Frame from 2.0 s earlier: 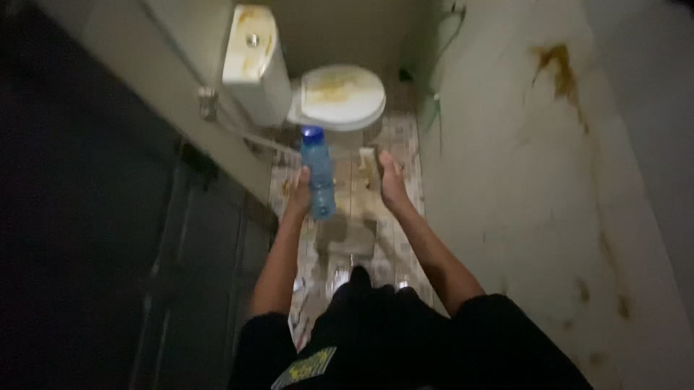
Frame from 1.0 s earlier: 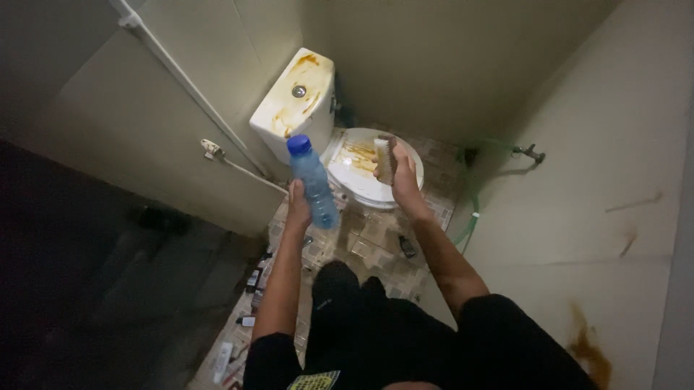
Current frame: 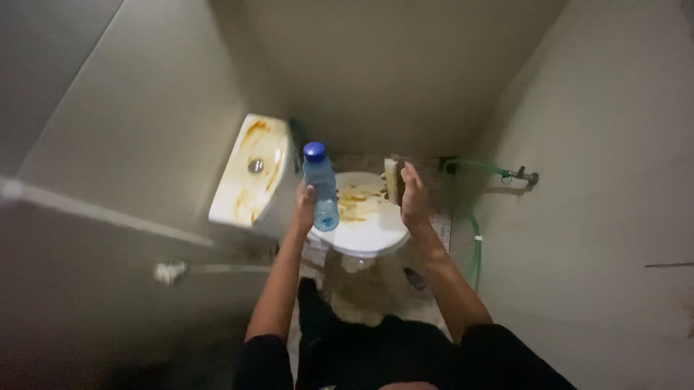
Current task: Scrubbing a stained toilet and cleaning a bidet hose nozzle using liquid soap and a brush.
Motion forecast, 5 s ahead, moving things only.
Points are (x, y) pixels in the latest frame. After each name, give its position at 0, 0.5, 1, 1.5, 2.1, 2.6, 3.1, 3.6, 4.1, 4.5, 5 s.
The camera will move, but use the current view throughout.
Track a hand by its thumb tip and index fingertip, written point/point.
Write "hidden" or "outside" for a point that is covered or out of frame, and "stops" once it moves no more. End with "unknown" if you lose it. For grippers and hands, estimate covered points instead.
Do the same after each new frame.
blue plastic bottle with blue cap: (321, 186) (333, 150) (353, 181) (357, 204) (351, 211) (338, 235) (322, 264) (272, 308) (228, 312) (244, 310) (324, 291)
wooden scrub brush: (394, 181) (385, 156) (385, 186) (378, 201) (371, 204) (356, 222) (340, 247) (291, 276) (247, 278) (267, 280) (348, 269)
white bidet sprayer with hose: (173, 272) (173, 272) (173, 272) hidden hidden hidden hidden (211, 261) (246, 262) (275, 264) (314, 266)
left hand: (309, 186)/(326, 177) (328, 150)/(341, 145) (349, 178)/(356, 171) (350, 191)/(361, 183) (345, 197)/(355, 189) (331, 217)/(342, 209) (272, 252)/(268, 248) (214, 263)/(211, 262) (188, 285)/(189, 289) (225, 281)/(223, 279) (321, 270)/(314, 254)
right hand: (407, 168)/(392, 161) (398, 147)/(386, 142) (390, 178)/(386, 168) (383, 197)/(378, 187) (363, 206)/(370, 191) (340, 235)/(353, 208) (325, 258)/(336, 232) (281, 296)/(282, 260) (240, 297)/(237, 264) (256, 298)/(258, 266) (333, 278)/(344, 254)

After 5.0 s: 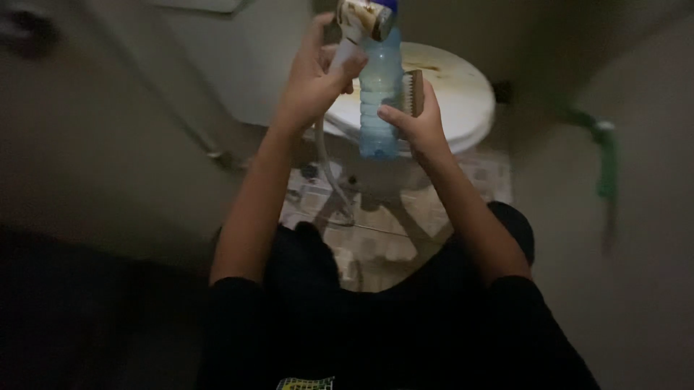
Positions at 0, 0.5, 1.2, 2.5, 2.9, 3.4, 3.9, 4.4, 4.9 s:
blue plastic bottle with blue cap: (380, 80) (517, 95) (569, 150) (553, 254) (553, 255) (513, 243) (508, 206) (597, 195) (622, 211)
wooden scrub brush: (412, 97) (530, 123) (572, 178) (519, 234) (514, 214) (521, 251) (513, 220) (599, 210) (624, 220)
white bidet sprayer with hose: (349, 46) (493, 68) (562, 121) (576, 124) (609, 123) (589, 122) (582, 118) (541, 145) (546, 183)
left hand: (365, 60)/(349, 25) (494, 70)/(489, 65) (544, 109)/(555, 127) (555, 112)/(566, 129) (584, 105)/(592, 133) (567, 105)/(570, 132) (558, 107)/(563, 130) (525, 135)/(530, 155) (533, 172)/(529, 193)
right hand: (382, 108)/(400, 74) (498, 123)/(537, 99) (549, 170)/(593, 181) (525, 224)/(523, 226) (502, 217)/(525, 202) (519, 240)/(524, 248) (496, 217)/(517, 211) (594, 222)/(612, 208) (639, 247)/(646, 213)

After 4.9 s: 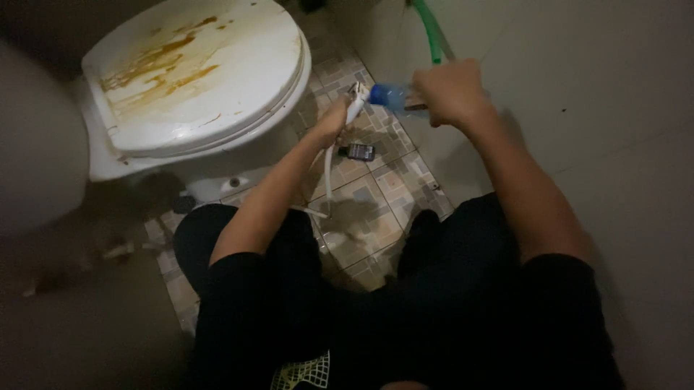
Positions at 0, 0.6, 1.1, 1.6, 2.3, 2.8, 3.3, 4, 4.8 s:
blue plastic bottle with blue cap: (410, 101) (422, 142) (389, 151) (395, 144) (387, 126) stops
wooden scrub brush: (419, 105) (420, 130) (401, 146) (402, 149) (352, 77) (360, 36) (382, 32) (346, 38) (355, 31)
white bidet sprayer with hose: (355, 104) (340, 88) (379, 45) (398, 38) (335, 35) (348, 61) (358, 52) (344, 53) (346, 54)
left hand: (345, 96)/(356, 115) (329, 76)/(340, 97) (368, 36)/(379, 57) (386, 24)/(404, 47) (316, 14)/(346, 44) (337, 24)/(350, 66) (345, 32)/(365, 57) (335, 32)/(357, 53) (335, 32)/(356, 54)
right hand: (440, 121)/(429, 89) (441, 150)/(429, 119) (392, 176)/(391, 155) (391, 161)/(404, 142) (355, 73)/(361, 59) (357, 62)/(342, 39) (373, 35)/(378, 5) (347, 53)/(343, 21) (358, 53)/(348, 19)

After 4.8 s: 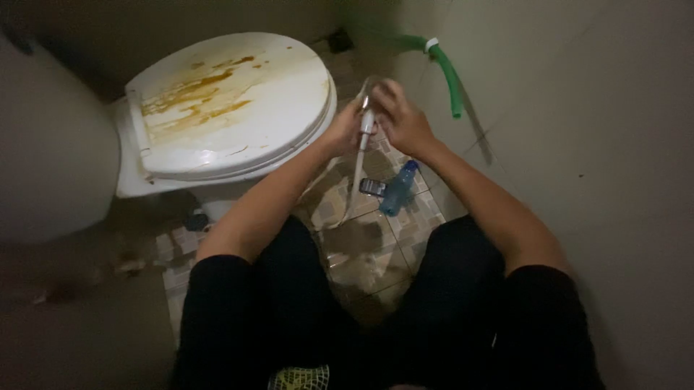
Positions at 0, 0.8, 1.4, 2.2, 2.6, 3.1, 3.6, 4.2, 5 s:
wooden scrub brush: (378, 97) (375, 107) (388, 91) (380, 102) (382, 113) (390, 99) (389, 113) (399, 99) (371, 108)
white bidet sprayer with hose: (368, 113) (359, 102) (359, 90) (364, 80) (358, 91) (383, 89) (388, 107) (370, 110) (364, 86)
left hand: (359, 92)/(377, 113) (354, 84)/(375, 98) (352, 78)/(380, 92) (354, 75)/(369, 76) (361, 80)/(364, 81) (391, 105)/(381, 81) (402, 125)/(396, 96) (367, 91)/(382, 98) (351, 67)/(375, 77)
right hand: (379, 117)/(374, 87) (368, 122)/(368, 91) (381, 118)/(372, 89) (384, 124)/(367, 103) (380, 127)/(380, 93) (391, 116)/(379, 95) (389, 132)/(377, 110) (397, 122)/(400, 84) (364, 122)/(370, 118)

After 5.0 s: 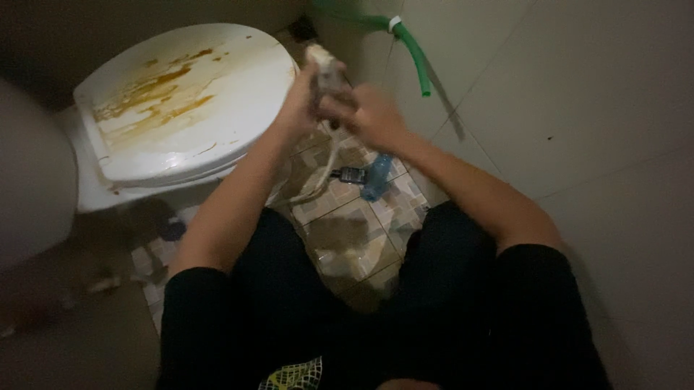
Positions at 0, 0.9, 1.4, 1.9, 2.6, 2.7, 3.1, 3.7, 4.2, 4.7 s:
wooden scrub brush: (336, 97) (334, 132) (328, 111) (326, 115) (346, 75) (353, 70) (357, 52) (362, 58) (339, 110) (379, 77)
white bidet sprayer with hose: (326, 75) (310, 66) (295, 49) (311, 53) (348, 61) (350, 63) (340, 81) (339, 76) (337, 68) (378, 50)
left hand: (309, 55)/(337, 63) (298, 40)/(317, 65) (274, 35)/(306, 49) (296, 51)/(317, 47) (343, 74)/(348, 79) (343, 73)/(347, 85) (334, 64)/(344, 94) (334, 61)/(350, 85) (324, 56)/(330, 44) (364, 88)/(357, 80)
right hand: (331, 112)/(336, 107) (342, 133)/(313, 142) (338, 94)/(321, 99) (324, 106)/(326, 99) (346, 93)/(343, 64) (350, 93)/(348, 61) (370, 78)/(361, 45) (358, 89)/(364, 50) (334, 98)/(341, 78) (385, 57)/(380, 62)

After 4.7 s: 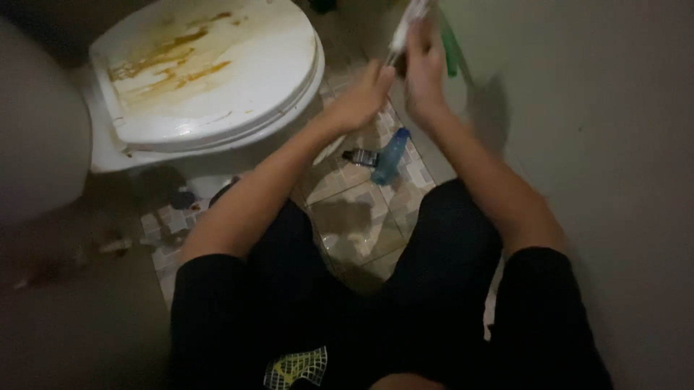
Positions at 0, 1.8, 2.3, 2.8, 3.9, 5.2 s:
wooden scrub brush: (406, 54) (350, 80) (343, 99) (331, 82) (330, 115) (314, 120)
white bidet sprayer with hose: (408, 24) hidden hidden hidden hidden (303, 19)
right hand: (415, 32)/(408, 38) (354, 99)/(352, 94) (359, 98)/(329, 105) (344, 99)/(336, 60) (330, 108)/(327, 109) (294, 123)/(323, 94)

